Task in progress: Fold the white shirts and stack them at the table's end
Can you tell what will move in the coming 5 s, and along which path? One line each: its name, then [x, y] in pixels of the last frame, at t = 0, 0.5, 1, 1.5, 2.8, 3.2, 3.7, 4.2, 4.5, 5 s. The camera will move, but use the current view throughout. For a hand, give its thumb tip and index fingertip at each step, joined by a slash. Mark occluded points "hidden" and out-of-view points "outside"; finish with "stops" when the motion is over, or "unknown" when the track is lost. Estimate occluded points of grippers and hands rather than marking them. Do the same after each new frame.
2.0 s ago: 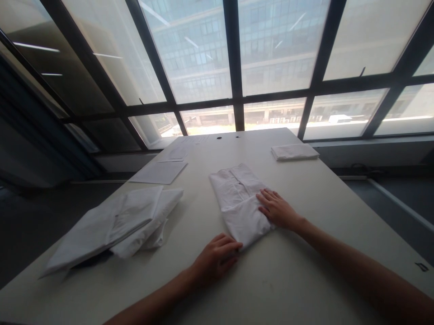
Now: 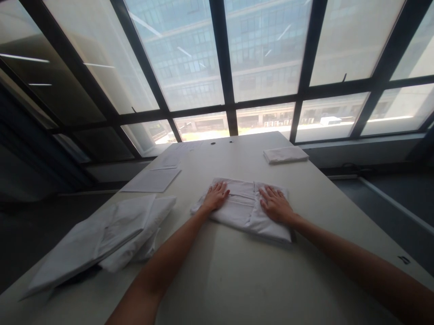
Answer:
white shirt: [244, 209] [243, 209] [239, 210] [239, 206] [252, 213] [251, 213] [251, 213] [250, 209] [250, 210] [252, 213]
left hand: [228, 191]/[226, 184] [198, 207]/[193, 203] [198, 205]/[196, 210] [196, 192]/[198, 189] [241, 190]/[244, 187] [247, 191]/[249, 184] [248, 191]/[250, 185] stops
right hand: [261, 200]/[260, 189] [251, 184]/[247, 179] [221, 182]/[221, 176] [223, 173]/[224, 171] [259, 180]/[255, 176] [257, 187]/[260, 187] [261, 189]/[260, 185] [259, 235]/[252, 234] [252, 213]/[250, 211] [257, 184]/[260, 187]

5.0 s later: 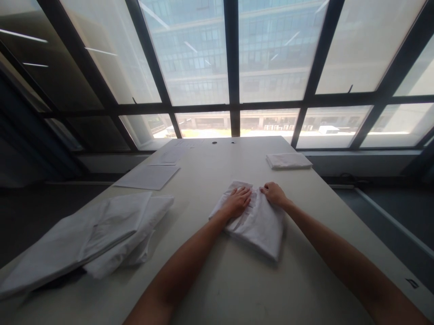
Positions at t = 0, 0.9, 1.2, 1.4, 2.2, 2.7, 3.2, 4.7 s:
left hand: [250, 199]/[253, 192] [239, 230]/[242, 211] [228, 232]/[239, 221] [228, 229]/[241, 222] [257, 223]/[255, 203] [258, 220]/[254, 203] [224, 215]/[227, 203] [210, 220]/[221, 203]
right hand: [260, 190]/[262, 192] [248, 184]/[250, 181] [251, 183]/[250, 182] [252, 184]/[251, 183] [245, 185]/[243, 180] [231, 189]/[231, 179] [232, 188]/[231, 180] [225, 240]/[217, 228]

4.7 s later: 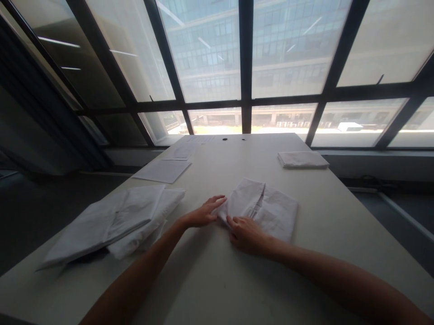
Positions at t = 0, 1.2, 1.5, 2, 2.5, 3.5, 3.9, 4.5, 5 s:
white shirt: [261, 209] [259, 218] [260, 217] [254, 216] [244, 215] [240, 220] [241, 219] [239, 212] [239, 211]
left hand: [219, 213]/[230, 198] [267, 208]/[261, 193] [263, 207]/[259, 193] [253, 205]/[252, 193] [259, 252]/[262, 235] [241, 207]/[240, 193] [248, 235]/[247, 214] [248, 243]/[250, 220] [254, 236]/[253, 220]
right hand: [232, 234]/[225, 221] [289, 205]/[288, 196] [282, 210]/[280, 206] [269, 204]/[263, 194] [246, 205]/[243, 192] [239, 193]/[237, 187] [238, 186]/[240, 180] [262, 239]/[256, 213] [272, 229]/[266, 214]

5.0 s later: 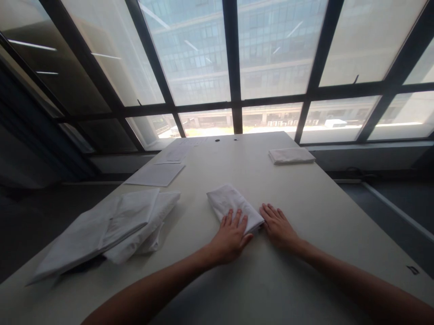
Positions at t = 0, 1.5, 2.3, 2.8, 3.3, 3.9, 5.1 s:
white shirt: [235, 209] [242, 206] [241, 209] [255, 204] [256, 203] [256, 204] [254, 206]
left hand: [250, 231]/[248, 216] [246, 206]/[249, 191] [217, 196]/[220, 191] [228, 215]/[231, 206] [228, 209]/[229, 209] [224, 211]/[229, 210] [251, 209]/[248, 195]
right hand: [266, 223]/[260, 210] [244, 200]/[243, 188] [251, 204]/[248, 192] [231, 220]/[233, 204] [235, 215]/[234, 212] [229, 220]/[225, 213] [247, 193]/[244, 186]

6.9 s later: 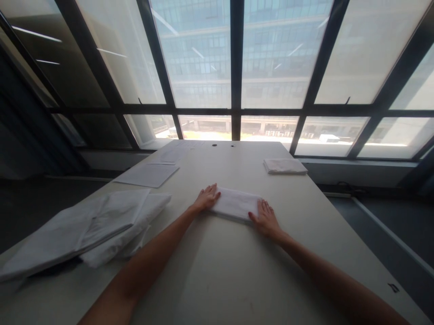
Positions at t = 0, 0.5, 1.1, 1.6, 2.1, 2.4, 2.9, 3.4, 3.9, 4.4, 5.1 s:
white shirt: [237, 204] [232, 205] [255, 195] [282, 157] [285, 162] stops
left hand: [220, 193]/[218, 187] [218, 202]/[213, 204] [236, 194]/[237, 191] [267, 160]/[265, 156] [271, 161]/[267, 157] [276, 157]/[277, 154] [256, 161]/[252, 159] [231, 179]/[230, 175] [231, 188]/[231, 182] [232, 192]/[234, 187] [147, 199]/[141, 197]
right hand: [251, 213]/[257, 201] [253, 206]/[255, 206] [274, 197]/[272, 196] [298, 160]/[300, 157] [303, 163]/[304, 162] [293, 156]/[292, 153] [311, 161]/[314, 163] [282, 180]/[286, 174] [247, 191]/[251, 184] [234, 196]/[229, 191] [233, 194]/[229, 195]

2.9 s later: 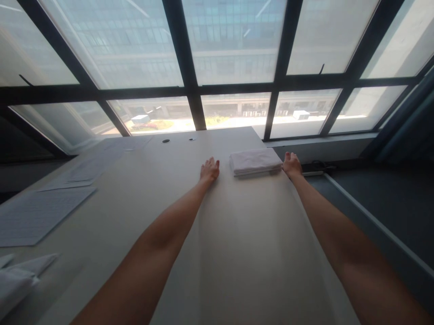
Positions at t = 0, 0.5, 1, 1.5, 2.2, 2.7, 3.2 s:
white shirt: [5, 262] [5, 262] [5, 262] [5, 262] outside outside [71, 300]
white shirt: [19, 281] [19, 281] [19, 281] [19, 281] [19, 281] outside outside
left hand: [219, 161]/[216, 158] [182, 197]/[182, 188] [180, 214]/[182, 201] [181, 222]/[186, 210] outside outside [189, 265]/[195, 243]
right hand: [287, 153]/[291, 153] [253, 187]/[258, 177] [204, 214]/[212, 200] [184, 227]/[178, 217] [183, 224]/[179, 225] [175, 229]/[172, 229] unknown

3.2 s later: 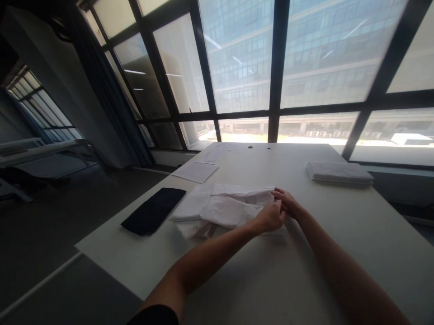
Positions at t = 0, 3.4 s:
white shirt: [227, 203] [285, 215]

